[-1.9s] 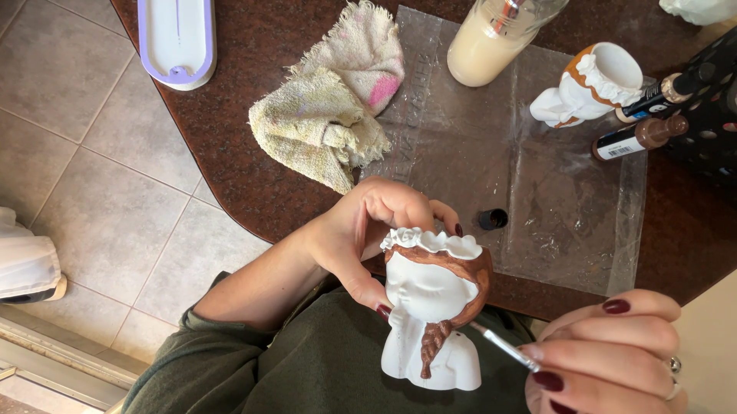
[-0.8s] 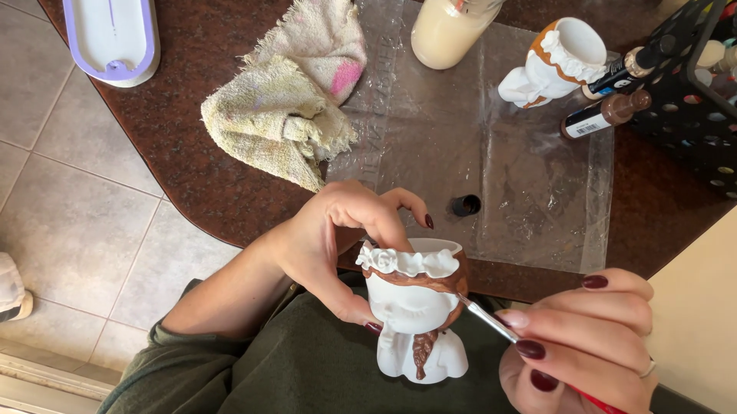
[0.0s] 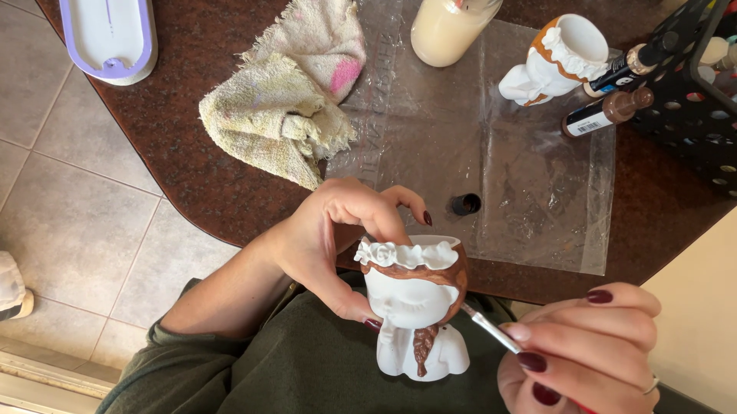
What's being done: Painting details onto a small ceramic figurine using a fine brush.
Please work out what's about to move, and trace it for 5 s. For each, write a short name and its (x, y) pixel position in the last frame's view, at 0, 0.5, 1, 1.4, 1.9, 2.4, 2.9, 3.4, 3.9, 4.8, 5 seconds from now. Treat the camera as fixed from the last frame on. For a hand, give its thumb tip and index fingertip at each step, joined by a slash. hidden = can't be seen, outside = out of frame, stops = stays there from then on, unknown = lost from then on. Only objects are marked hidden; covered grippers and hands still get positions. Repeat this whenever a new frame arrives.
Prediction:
white ceramic girl figurine with brown braid: (416, 305) (418, 302) (400, 273) (410, 276) (404, 279) stops
fine red-handled paintbrush: (541, 368) (505, 375) (585, 236) (564, 231) (553, 357) (510, 359) (502, 358) (501, 358) (501, 358) (504, 360) (554, 354)
left hand: (370, 322)/(381, 269) (372, 319)/(383, 266) (362, 299)/(371, 243) (370, 301)/(377, 251) (374, 304)/(376, 252) stops
right hand: (540, 353)/(542, 356) (521, 373)/(520, 370) (508, 211)/(510, 210) (494, 213)/(497, 212) (543, 340)/(555, 336) (497, 356)/(497, 338) (489, 355)/(491, 338) (486, 354)/(492, 340) (487, 350)/(494, 338) (488, 356)/(498, 342) (538, 347)/(538, 331)

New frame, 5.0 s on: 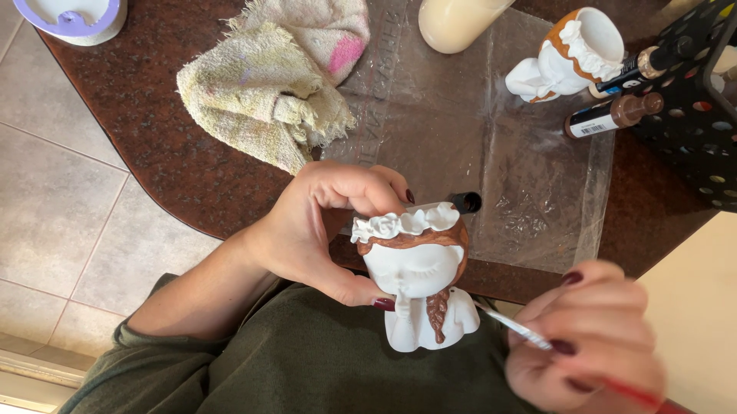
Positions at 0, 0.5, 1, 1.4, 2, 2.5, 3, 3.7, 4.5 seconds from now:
fine red-handled paintbrush: (576, 363) (595, 325) (592, 325) (588, 343) (585, 344) (599, 342) (580, 353) (614, 329) (613, 299)
right hand: (561, 356)/(558, 337) (562, 331)/(549, 294) (552, 330)/(546, 292) (546, 332)/(549, 300) (547, 339)/(549, 303) (566, 327)/(562, 300) (559, 340)/(557, 312) (565, 328)/(555, 298) (574, 298)/(551, 277)

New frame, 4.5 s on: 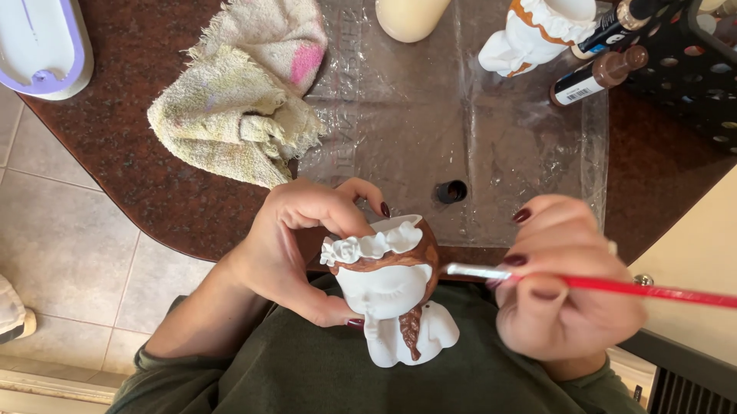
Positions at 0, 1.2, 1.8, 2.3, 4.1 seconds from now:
white ceramic girl figurine with brown braid: (391, 289) (371, 290) (400, 335) (408, 337) (421, 313)
fine red-handled paintbrush: (587, 284) (487, 366) (462, 374) (468, 373) hidden
left hand: (352, 319)/(356, 264) (340, 259)/(426, 229) (341, 328)/(423, 289) (350, 331)/(424, 290) (366, 320)/(411, 260)
right hand: (541, 290)/(526, 266) (506, 370)/(522, 377) (557, 315)/(567, 359) (540, 318)/(563, 361) (670, 322)/(650, 337)

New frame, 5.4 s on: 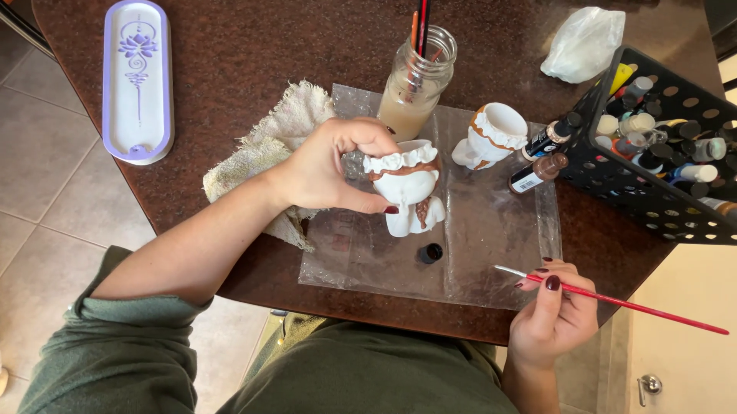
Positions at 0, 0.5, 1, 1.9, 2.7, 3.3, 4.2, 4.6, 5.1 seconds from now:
white ceramic girl figurine with brown braid: (407, 187) (425, 158) (431, 158) (423, 162) stops
fine red-handled paintbrush: (610, 299) (600, 296) (600, 295) (585, 270) outside (427, 39) stops
left hand: (385, 208)/(397, 172) (399, 183)/(424, 165) (412, 181)/(434, 156) (359, 130)/(351, 129) (370, 115)/(348, 131) (374, 119)/(359, 129) (322, 131)/(315, 140) (346, 119)/(333, 126) (361, 119)/(345, 128)
right hand: (553, 278)/(544, 278) (541, 273)/(536, 272) (539, 273)/(535, 271) (550, 261)/(545, 259) (603, 2)/outside outside/(729, 10) (676, 179)/(678, 176) (608, 177)/(630, 170) (625, 188)/(617, 171)

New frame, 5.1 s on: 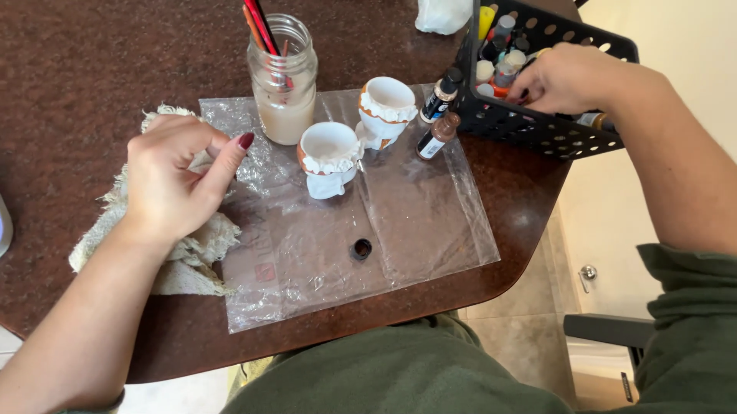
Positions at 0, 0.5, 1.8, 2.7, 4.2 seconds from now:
small black bottle cap: (362, 248) (362, 248) (351, 254) (356, 256) (356, 291)
brown paint bottle: (438, 137) (438, 137) (432, 151) (408, 257) (398, 293)
left hand: (240, 141)/(227, 157) (246, 142)/(230, 157) (350, 269)/(343, 245) (357, 269)/(362, 249) (368, 276)/(358, 292)
right hand: (524, 114)/(514, 100) (537, 116)/(514, 102) (414, 164)/(436, 156) (406, 269)/(397, 235) (382, 316)/(383, 272)

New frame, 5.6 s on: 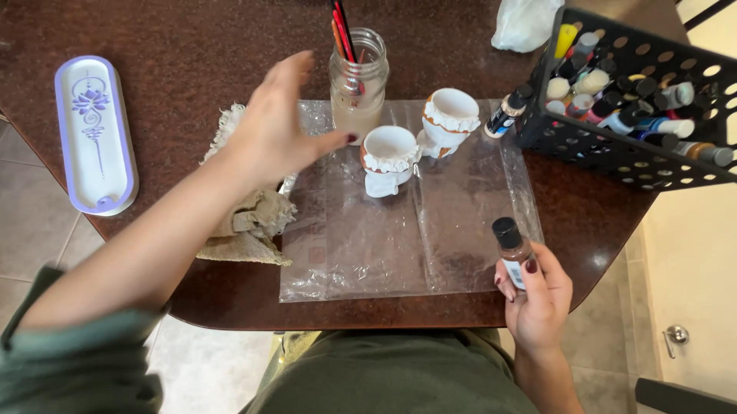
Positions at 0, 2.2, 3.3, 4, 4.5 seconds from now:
white ceramic girl figurine with brown braid: (389, 160) hidden (209, 133) (238, 128) (322, 123)
small black bottle cap: (506, 231) (518, 167) (467, 155) stops
brown paint bottle: (518, 262) (497, 178) (453, 169) stops
frayed paint-stained rag: (244, 207) (244, 207) (303, 180) (305, 183) (240, 242)
right hand: (532, 263)/(512, 243) (504, 193)/(520, 167) (324, 181)/(314, 140) (307, 195)/(304, 146) (302, 286)/(296, 222)

